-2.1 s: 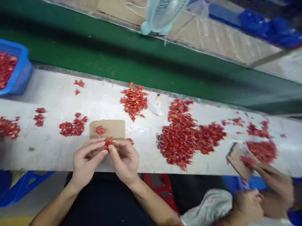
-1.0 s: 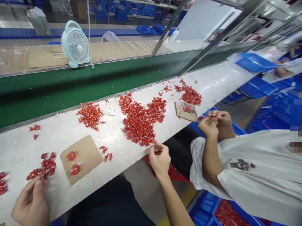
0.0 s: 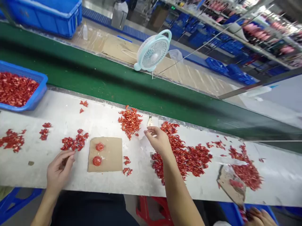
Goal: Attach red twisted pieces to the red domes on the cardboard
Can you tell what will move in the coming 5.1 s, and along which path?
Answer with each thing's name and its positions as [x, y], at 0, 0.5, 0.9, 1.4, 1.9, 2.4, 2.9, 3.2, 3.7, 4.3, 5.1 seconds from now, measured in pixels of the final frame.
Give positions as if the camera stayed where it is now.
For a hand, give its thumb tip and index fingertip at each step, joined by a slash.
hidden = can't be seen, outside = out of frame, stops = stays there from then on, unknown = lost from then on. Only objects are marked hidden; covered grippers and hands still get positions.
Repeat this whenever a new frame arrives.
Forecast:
translucent glue bottle: [146, 135] [140, 144] [137, 148] [140, 152] [124, 168] [113, 169] [113, 169] [114, 172] [118, 169] [120, 153] [117, 154]
right hand: [147, 131]/[147, 129] [152, 135]/[153, 138] [136, 152]/[141, 148] [137, 155]/[143, 151] [120, 172]/[123, 161] [107, 173]/[108, 166] [107, 172]/[107, 167] [109, 175]/[108, 168] [111, 172]/[113, 166] [114, 155]/[118, 151] [111, 156]/[113, 150]

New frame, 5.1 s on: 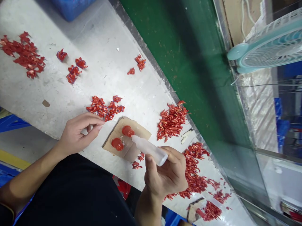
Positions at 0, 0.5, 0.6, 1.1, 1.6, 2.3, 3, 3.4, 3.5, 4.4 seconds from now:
translucent glue bottle: [151, 150] [149, 150] [149, 150] [148, 151] [148, 152] [164, 152] [218, 143] [199, 125] [200, 125] [196, 129]
left hand: [100, 127]/[104, 125] [100, 127]/[105, 125] [99, 127]/[105, 125] [99, 127]/[104, 125] [99, 127]/[104, 124] [98, 126]/[102, 123] [95, 121]/[97, 117] [96, 121]/[97, 116] [96, 121]/[97, 116] [91, 121]/[92, 117]
right hand: [147, 150]/[158, 149] [145, 150]/[156, 149] [145, 150]/[155, 149] [145, 152]/[155, 151] [144, 151]/[154, 151] [175, 157]/[162, 151] [217, 169]/[223, 165] [195, 126]/[200, 126] [194, 126]/[202, 126] [150, 156]/[144, 152]

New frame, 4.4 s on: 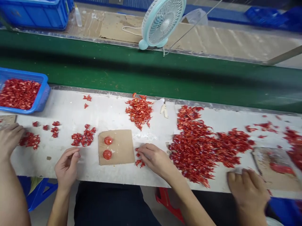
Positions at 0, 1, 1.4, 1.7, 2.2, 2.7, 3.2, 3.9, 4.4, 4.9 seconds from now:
red plastic base piece: hidden [75, 153] [89, 156] [91, 155] [98, 152] [104, 156] [104, 153] [123, 157] [174, 174] [201, 183]
red twisted piece: hidden [138, 145] [114, 143] [112, 143] [112, 146] [107, 153] [105, 150] [126, 154] [178, 175] hidden
left hand: [78, 153]/[79, 150] [76, 154]/[77, 148] [91, 158]/[90, 152] [91, 158]/[92, 153] [96, 156]/[98, 149] [104, 158]/[104, 150] [103, 157]/[102, 149] [108, 150]/[110, 141] [94, 126]/[93, 124] unknown
right hand: [142, 152]/[138, 151] [137, 147]/[138, 150] [113, 143]/[116, 145] [111, 142]/[114, 144] [111, 144]/[114, 148] [106, 151]/[109, 155] [107, 152]/[106, 151] [125, 157]/[132, 156] [174, 174]/[180, 176] [203, 184]/[213, 189]

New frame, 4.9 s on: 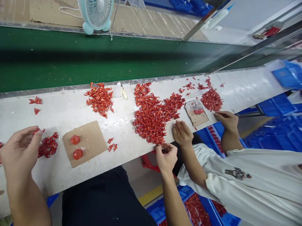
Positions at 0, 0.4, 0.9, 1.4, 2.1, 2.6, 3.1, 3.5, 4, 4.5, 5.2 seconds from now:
red plastic base piece: hidden [40, 146] [63, 156] [61, 156] [63, 159] [55, 162] [56, 162] [66, 158] [67, 158] [73, 156] [136, 146]
red twisted piece: hidden hidden [111, 149] [118, 155] [113, 152] [78, 142] [76, 144] [75, 154] [70, 154] [75, 152] [139, 145]
right hand: [159, 144]/[165, 145] [163, 144]/[168, 143] [113, 151]/[117, 152] [117, 158]/[125, 165] [113, 155]/[115, 157] [75, 145]/[79, 147] [74, 144]/[81, 146] [73, 150]/[78, 153] [69, 153]/[73, 155] [76, 156]/[77, 153] [136, 147]/[142, 146]

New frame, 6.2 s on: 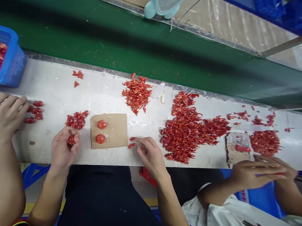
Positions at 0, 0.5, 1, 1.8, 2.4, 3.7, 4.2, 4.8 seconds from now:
red plastic base piece: [71, 140] [87, 135] [83, 134] [84, 135] [74, 140] [96, 138] [105, 141] [162, 155]
red twisted piece: [133, 139] [131, 137] [122, 136] [112, 130] [106, 126] [102, 134] [110, 137] [166, 156]
left hand: [68, 128]/[74, 135] [82, 134]/[86, 132] [87, 137]/[89, 129] [83, 137]/[86, 132] [77, 141]/[77, 137] [97, 142]/[97, 133] [103, 147]/[104, 138] [72, 133]/[79, 125]
right hand: [139, 145]/[136, 142] [132, 140]/[130, 138] [120, 138]/[120, 140] [109, 131]/[110, 132] [104, 127]/[107, 129] [100, 136]/[100, 137] [105, 141]/[109, 139] [162, 157]/[171, 162]

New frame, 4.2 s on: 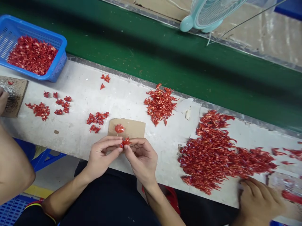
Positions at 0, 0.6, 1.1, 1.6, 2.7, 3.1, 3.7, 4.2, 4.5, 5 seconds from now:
red plastic base piece: [124, 144] [179, 174] [184, 173] hidden hidden hidden hidden hidden hidden hidden
red twisted piece: [127, 141] [183, 176] hidden hidden hidden hidden hidden hidden hidden hidden
red plastic base piece: hidden hidden [93, 124] [101, 141] [105, 140] [106, 134] [116, 138] [119, 142] [128, 147] [173, 174]
red twisted piece: [143, 154] [143, 154] [143, 154] [143, 154] [123, 129] [121, 129] [120, 135] [123, 138] [130, 143] [175, 174]
left hand: [121, 149]/[124, 141] [91, 129]/[98, 123] [92, 128]/[93, 127] [102, 143]/[96, 142] [105, 143]/[106, 136] [106, 138]/[106, 131] [116, 143]/[115, 136] [118, 146]/[118, 139] [121, 149]/[124, 141] [89, 121]/[85, 118]
right hand: [125, 144]/[129, 143] [178, 175]/[190, 184] [185, 173]/[190, 179] [155, 165]/[151, 159] [124, 127]/[125, 131] [121, 128]/[122, 133] [120, 137]/[120, 138] [122, 143]/[124, 140] [131, 146]/[139, 147] [176, 177]/[184, 183]

